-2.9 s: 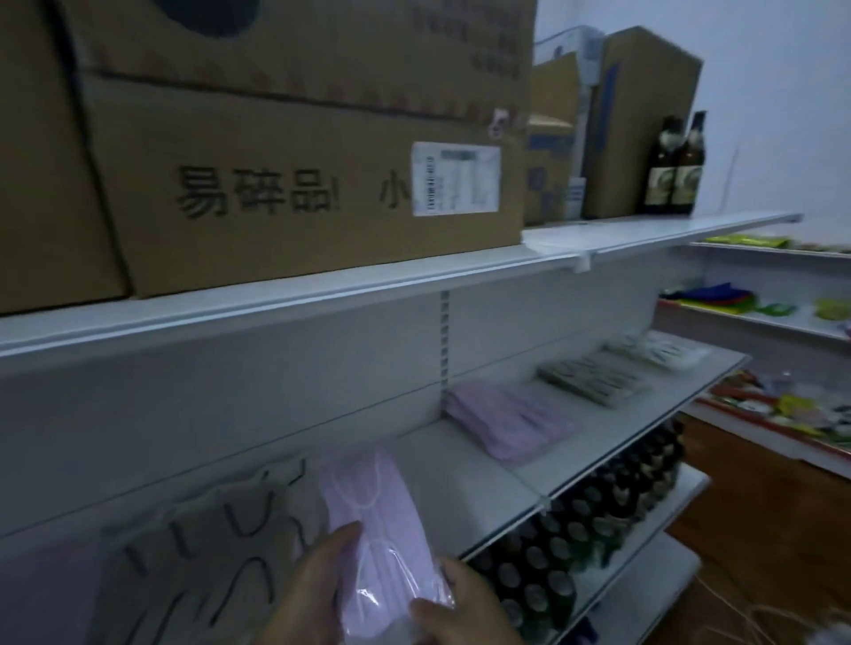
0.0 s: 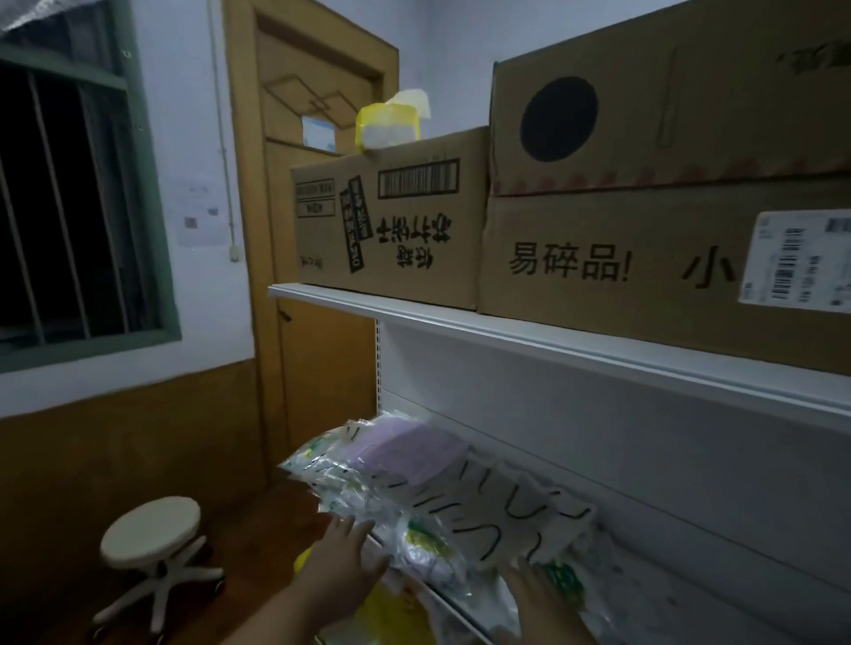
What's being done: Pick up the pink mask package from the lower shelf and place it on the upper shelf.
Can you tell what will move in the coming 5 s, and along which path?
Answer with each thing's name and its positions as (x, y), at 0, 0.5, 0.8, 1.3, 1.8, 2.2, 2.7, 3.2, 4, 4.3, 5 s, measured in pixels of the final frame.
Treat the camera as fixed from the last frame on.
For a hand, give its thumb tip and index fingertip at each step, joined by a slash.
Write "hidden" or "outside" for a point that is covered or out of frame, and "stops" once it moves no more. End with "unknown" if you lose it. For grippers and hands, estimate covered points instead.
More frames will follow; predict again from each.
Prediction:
stack of pink mask packages: (403, 450) (403, 450) (403, 450) (392, 432) (349, 424) (344, 427) (345, 421) (324, 417) (324, 416) (325, 427) (314, 421)
left hand: (391, 542)/(376, 505) (384, 502)/(379, 473) (373, 464)/(369, 441) (385, 435)/(392, 432) (353, 433)/(373, 434) (345, 435)/(360, 423) (351, 411)/(361, 422) (330, 429)/(340, 414) (328, 434)/(347, 425) (324, 438)/(333, 432) (316, 433)/(327, 422)

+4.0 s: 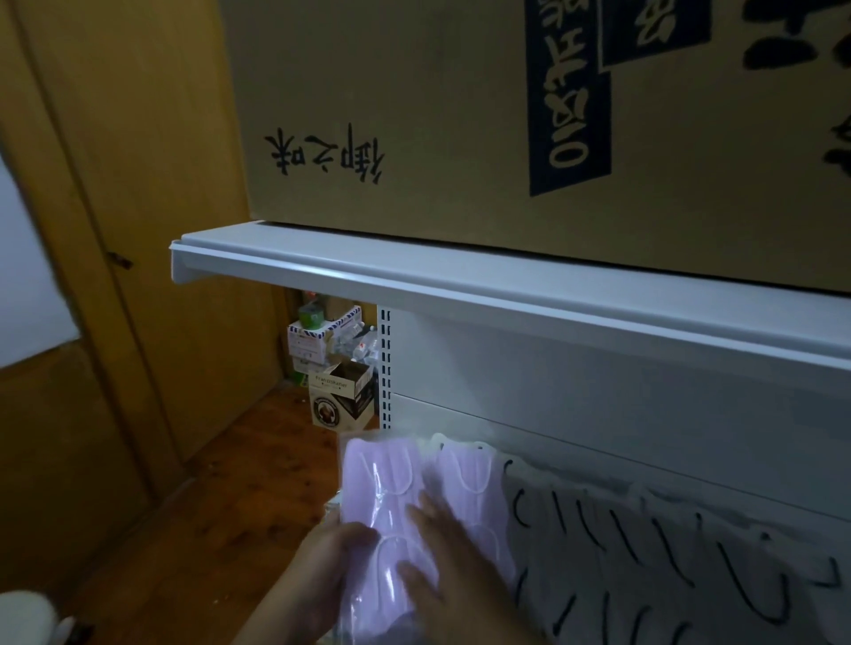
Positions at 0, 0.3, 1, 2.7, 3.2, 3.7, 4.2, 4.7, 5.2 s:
stack of pink mask packages: (383, 535) (368, 537) (352, 540) outside outside outside outside outside outside
left hand: (382, 552)/(403, 511) (356, 543)/(359, 516) (340, 545)/(351, 509) unknown
right hand: (395, 553)/(404, 484) (448, 542)/(465, 494) (417, 547)/(434, 483) outside unknown

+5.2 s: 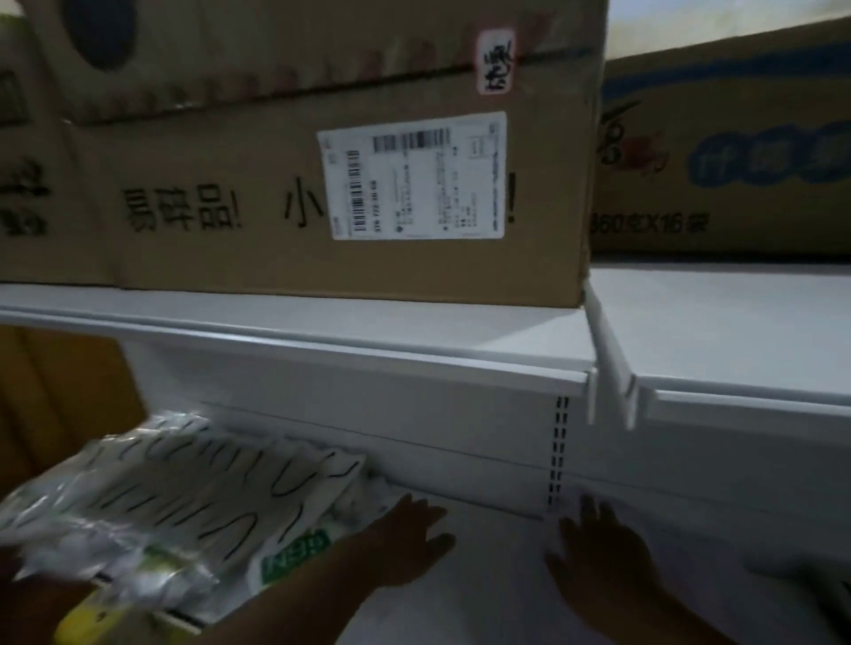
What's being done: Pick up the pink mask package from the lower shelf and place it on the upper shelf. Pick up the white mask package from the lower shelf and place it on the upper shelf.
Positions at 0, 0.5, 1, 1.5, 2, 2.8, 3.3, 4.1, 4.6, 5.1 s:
stack of white mask packages: (219, 485) (219, 485) (219, 485) (219, 485) (209, 493) (175, 480) (179, 491) (169, 485) (152, 486) (148, 482)
left hand: (449, 529)/(441, 495) (181, 543)/(190, 498) (163, 482)/(175, 444) (161, 460)/(172, 436) (184, 462)/(181, 472) (124, 484)/(155, 449) (149, 449)/(170, 455) (126, 475)/(156, 462) (113, 472)/(148, 480) (110, 469)/(132, 462)
right hand: (539, 549)/(553, 513) (313, 544)/(332, 487) (231, 553)/(264, 498) (218, 530)/(268, 480) (202, 477)/(227, 476) (230, 517)/(278, 490) (124, 492)/(163, 453) (209, 485)/(236, 478) (96, 505)/(133, 466) (191, 500)/(219, 489)

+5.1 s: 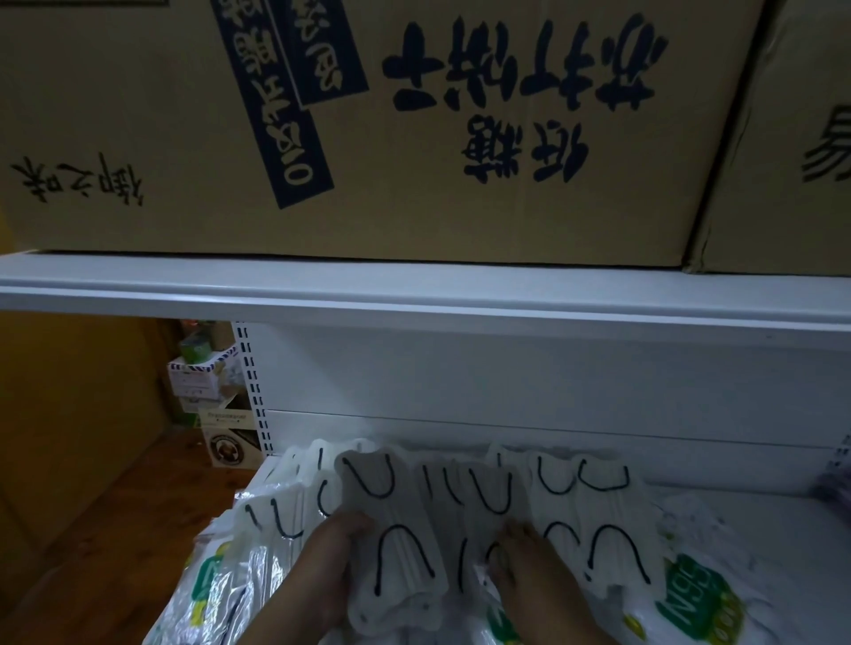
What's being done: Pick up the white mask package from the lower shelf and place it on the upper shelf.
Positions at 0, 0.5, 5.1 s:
stack of white mask packages: (392, 535) (415, 532) hidden
left hand: (376, 530)/(396, 514) (402, 514)/(429, 520) unknown
right hand: (487, 549)/(489, 526) (389, 561)/(388, 545) unknown

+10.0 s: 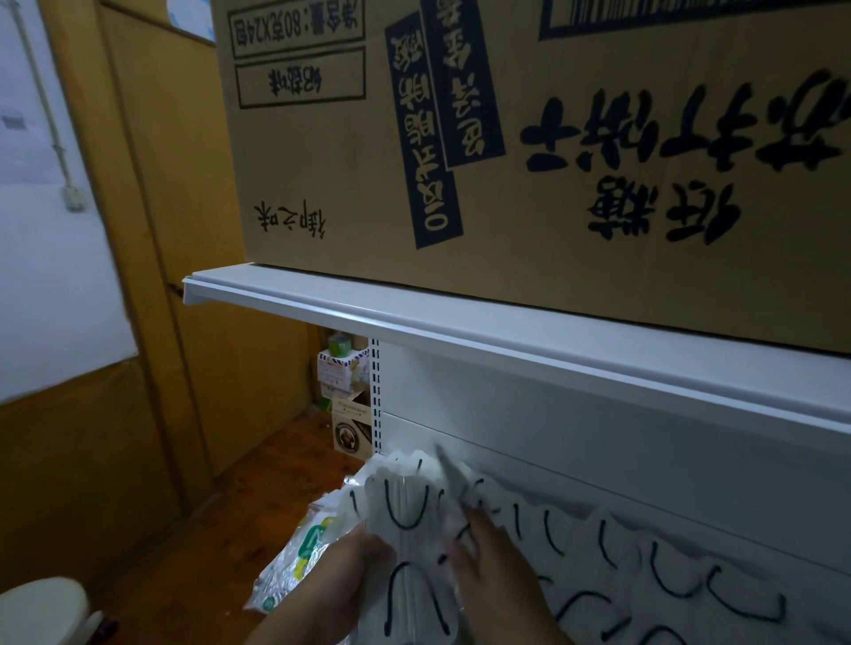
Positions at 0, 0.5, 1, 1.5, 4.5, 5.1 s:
stack of white mask packages: (410, 556) (355, 556) (355, 564) (342, 555) hidden outside
left hand: (394, 558)/(414, 527) (347, 556)/(354, 527) (341, 575)/(354, 540) (329, 560)/(334, 530) unknown
right hand: (444, 531)/(446, 481) (407, 565)/(437, 503) (425, 537)/(430, 505) (381, 563)/(408, 505) unknown

